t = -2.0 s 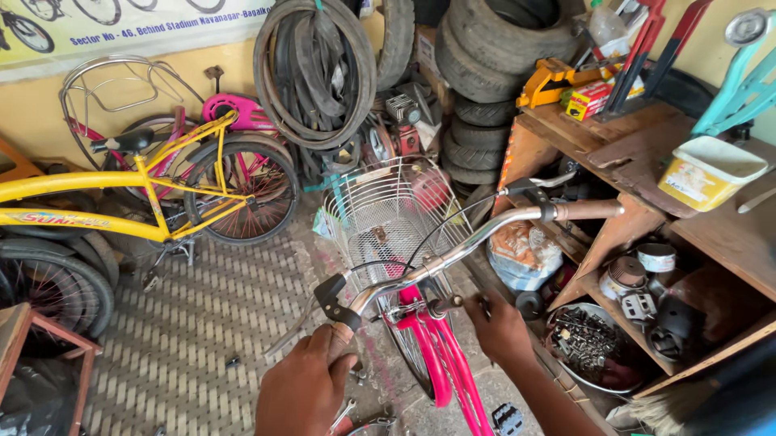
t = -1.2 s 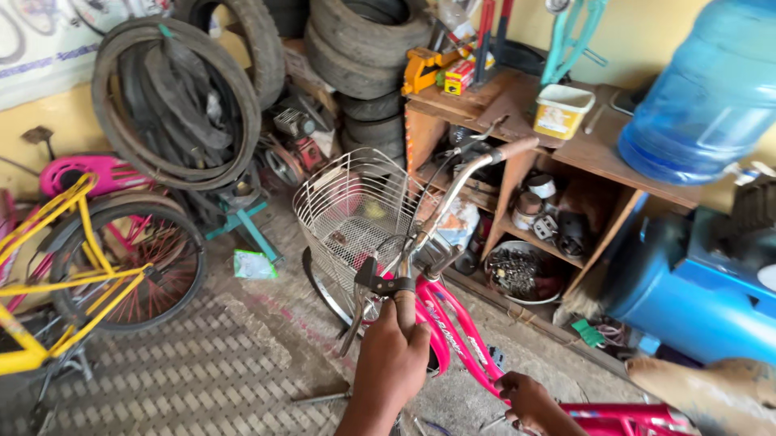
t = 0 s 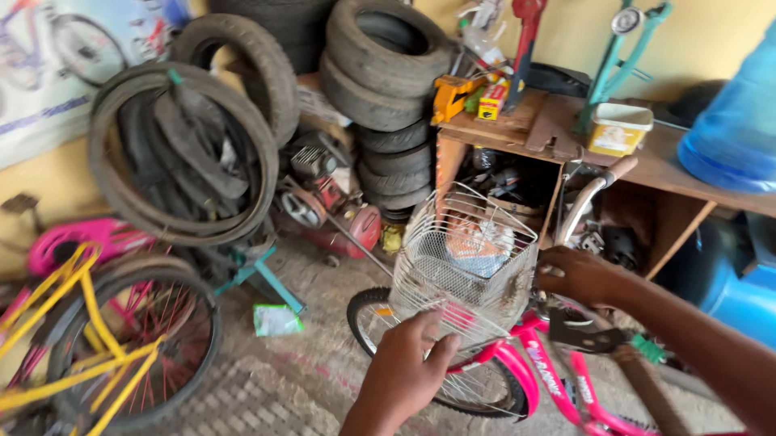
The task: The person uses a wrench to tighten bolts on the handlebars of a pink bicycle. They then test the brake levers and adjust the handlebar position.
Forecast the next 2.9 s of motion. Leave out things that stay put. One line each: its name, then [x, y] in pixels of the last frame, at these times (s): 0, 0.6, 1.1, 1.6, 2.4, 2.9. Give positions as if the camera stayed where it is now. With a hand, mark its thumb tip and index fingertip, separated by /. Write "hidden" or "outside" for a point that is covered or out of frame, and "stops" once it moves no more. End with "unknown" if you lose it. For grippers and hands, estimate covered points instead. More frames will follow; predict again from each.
pink bicycle with wire basket: [527, 329] [545, 332] [561, 325] [592, 332] [582, 340] [584, 337]
steel wrench: hidden hidden [592, 329] [534, 321] [459, 311] [459, 311]
left hand: [460, 338]/[442, 313] [462, 314]/[467, 287] [544, 264]/[565, 249] [620, 271]/[633, 264] [637, 288]/[637, 285] [647, 291]/[647, 286]
right hand: [537, 283]/[537, 270] [595, 319]/[603, 316] [582, 339]/[603, 324] [674, 414]/outside outside outside

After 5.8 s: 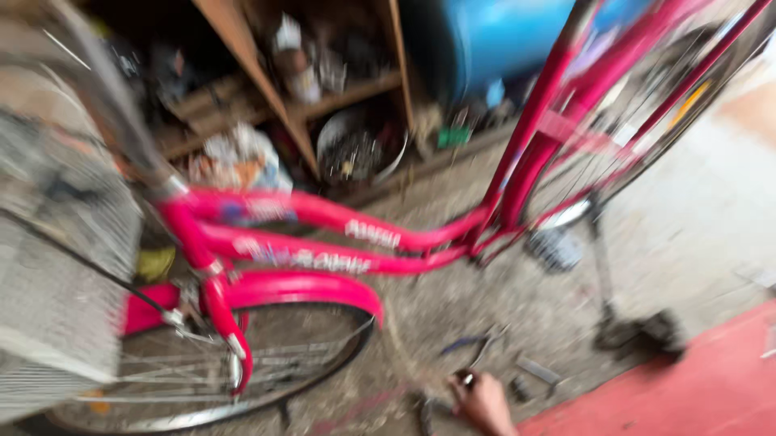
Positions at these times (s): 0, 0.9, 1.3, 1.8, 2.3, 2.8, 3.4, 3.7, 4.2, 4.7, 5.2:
pink bicycle with wire basket: [279, 230] [341, 163] [232, 215] [128, 293] [77, 306] [68, 322] [63, 319] [71, 310] [51, 308] [55, 315] [38, 296]
steel wrench: hidden outside outside [102, 87] [51, 136] [7, 161] [9, 171] [58, 232] [209, 296] [231, 321] [196, 291]
left hand: [231, 331]/[196, 269] [331, 203]/[314, 180] [323, 219]/[302, 196] outside unknown
right hand: [435, 364]/[443, 367] outside outside outside outside outside outside outside [155, 244]/[186, 254] [168, 287]/[175, 310] [130, 232]/[138, 248]

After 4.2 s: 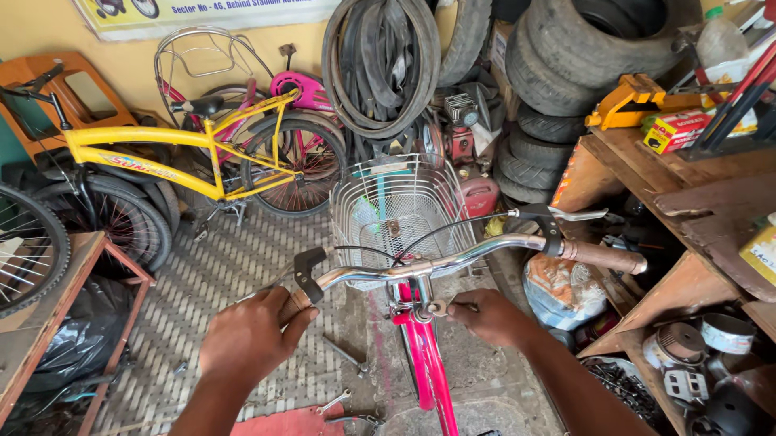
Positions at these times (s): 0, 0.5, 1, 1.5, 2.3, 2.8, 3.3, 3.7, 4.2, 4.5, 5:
steel wrench: [458, 308] [440, 320] [459, 301] [452, 306] [460, 303] [448, 311] [456, 298] [465, 305] [466, 312] [463, 301] [468, 304]
left hand: [313, 312]/[281, 315] [322, 308]/[287, 310] [323, 301]/[291, 307] [327, 293]/[298, 302] [326, 294]/[297, 302] [326, 298]/[298, 305] [326, 298]/[298, 305] [328, 299]/[300, 305] [329, 298]/[301, 304] [326, 300]/[298, 306] [332, 297]/[304, 304]
right hand: [450, 312]/[450, 321] [433, 316]/[423, 320] [453, 305]/[452, 302] [450, 303]/[454, 317] [448, 312]/[458, 309] [442, 309]/[451, 322] [452, 299]/[455, 297] [460, 310]/[463, 303] [468, 320]/[472, 315] [463, 305]/[464, 296] [466, 304]/[468, 298]

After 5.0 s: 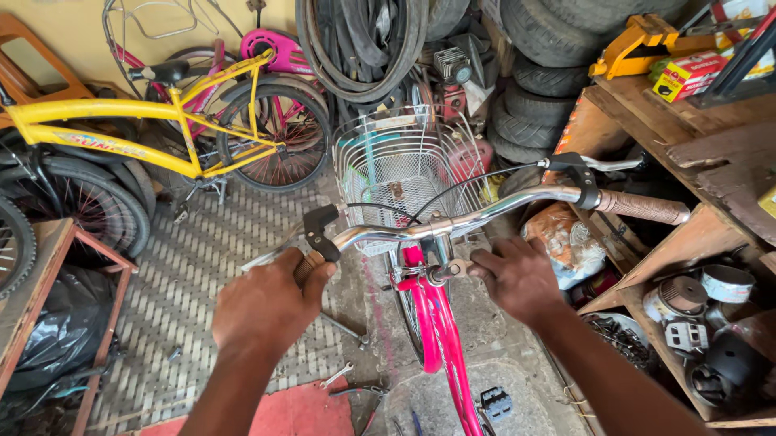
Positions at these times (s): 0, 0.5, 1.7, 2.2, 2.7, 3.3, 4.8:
pink bicycle with wire basket: [417, 274] [421, 282] [387, 300] [383, 290] [394, 280] [384, 290] [385, 290]
steel wrench: [475, 268] [490, 267] [415, 271] [437, 249] [444, 247] [442, 257] [441, 262]
left hand: [330, 268]/[298, 277] [346, 259]/[314, 258] [259, 301]/[221, 312] [281, 305]/[252, 293] [222, 273]/[246, 282] [294, 291]/[255, 291] [294, 278]/[259, 290]
right hand: [473, 268]/[474, 261] [484, 270]/[491, 268] [417, 277]/[415, 267] [431, 256]/[434, 249] [443, 258]/[445, 240] [450, 255]/[444, 247] [444, 264]/[439, 253]

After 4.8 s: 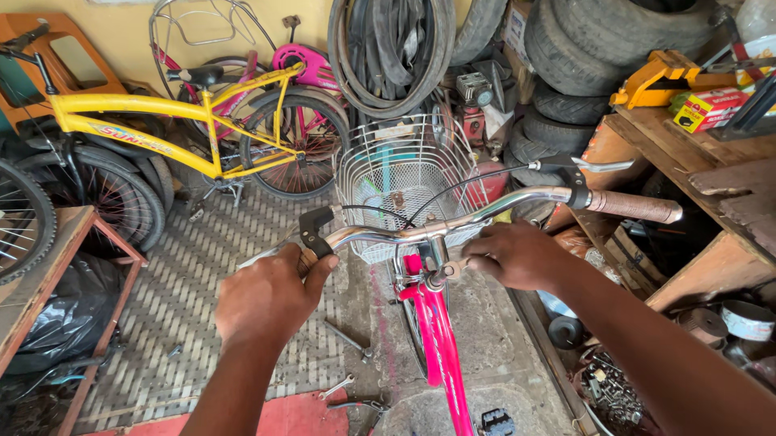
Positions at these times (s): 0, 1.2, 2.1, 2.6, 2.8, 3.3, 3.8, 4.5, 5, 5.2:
pink bicycle with wire basket: [418, 281] [424, 286] [420, 280] [428, 279] [438, 278] [470, 276] [493, 290] [463, 272] [474, 268] [492, 273]
steel wrench: [468, 263] [565, 318] [476, 256] [482, 258] [501, 253] [553, 268] [584, 285] [538, 267] [554, 272] [575, 269]
left hand: [334, 261]/[295, 272] [339, 259]/[298, 270] [342, 255]/[300, 265] [352, 254]/[314, 266] [371, 259]/[347, 260] [433, 297]/[431, 309] [511, 356]/[498, 327] [399, 251]/[395, 261] [428, 264]/[418, 276] [468, 288]/[466, 299]
right hand: [471, 265]/[466, 255] [545, 281]/[517, 286] [493, 257]/[480, 248] [494, 261]/[504, 259] [513, 255]/[516, 245] [565, 268]/[578, 257] [601, 286]/[614, 297] [545, 269]/[564, 265] [562, 273]/[579, 283] [586, 270]/[607, 272]

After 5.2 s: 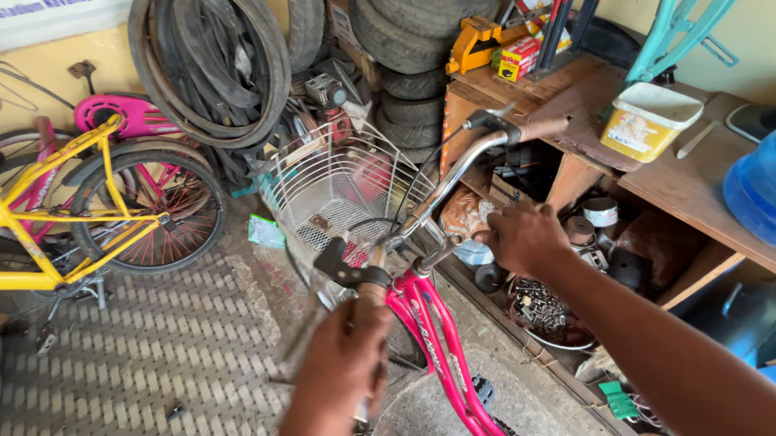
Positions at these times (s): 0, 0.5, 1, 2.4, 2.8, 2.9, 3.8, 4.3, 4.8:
pink bicycle with wire basket: [403, 285] [421, 293] [399, 295] [367, 302] [364, 304] [370, 303] [393, 298] [392, 296] [399, 290]
steel wrench: [470, 237] [493, 251] [473, 249] [430, 282] [441, 275] [448, 272] [460, 263] [468, 258] [464, 252]
left hand: [386, 312]/[389, 320] [450, 375]/[433, 354] [362, 344]/[362, 347] [277, 338]/[264, 328] [321, 343]/[304, 345] [334, 338]/[312, 341] [395, 346]/[371, 349] [394, 344]/[370, 342] [423, 349]/[398, 343]
right hand: [479, 236]/[495, 229] [497, 247]/[516, 235] [487, 249]/[492, 249] [458, 302]/[445, 290] [459, 290]/[447, 305] [461, 286]/[453, 304] [496, 274]/[493, 275] [483, 272]/[477, 255] [479, 263]/[474, 256]

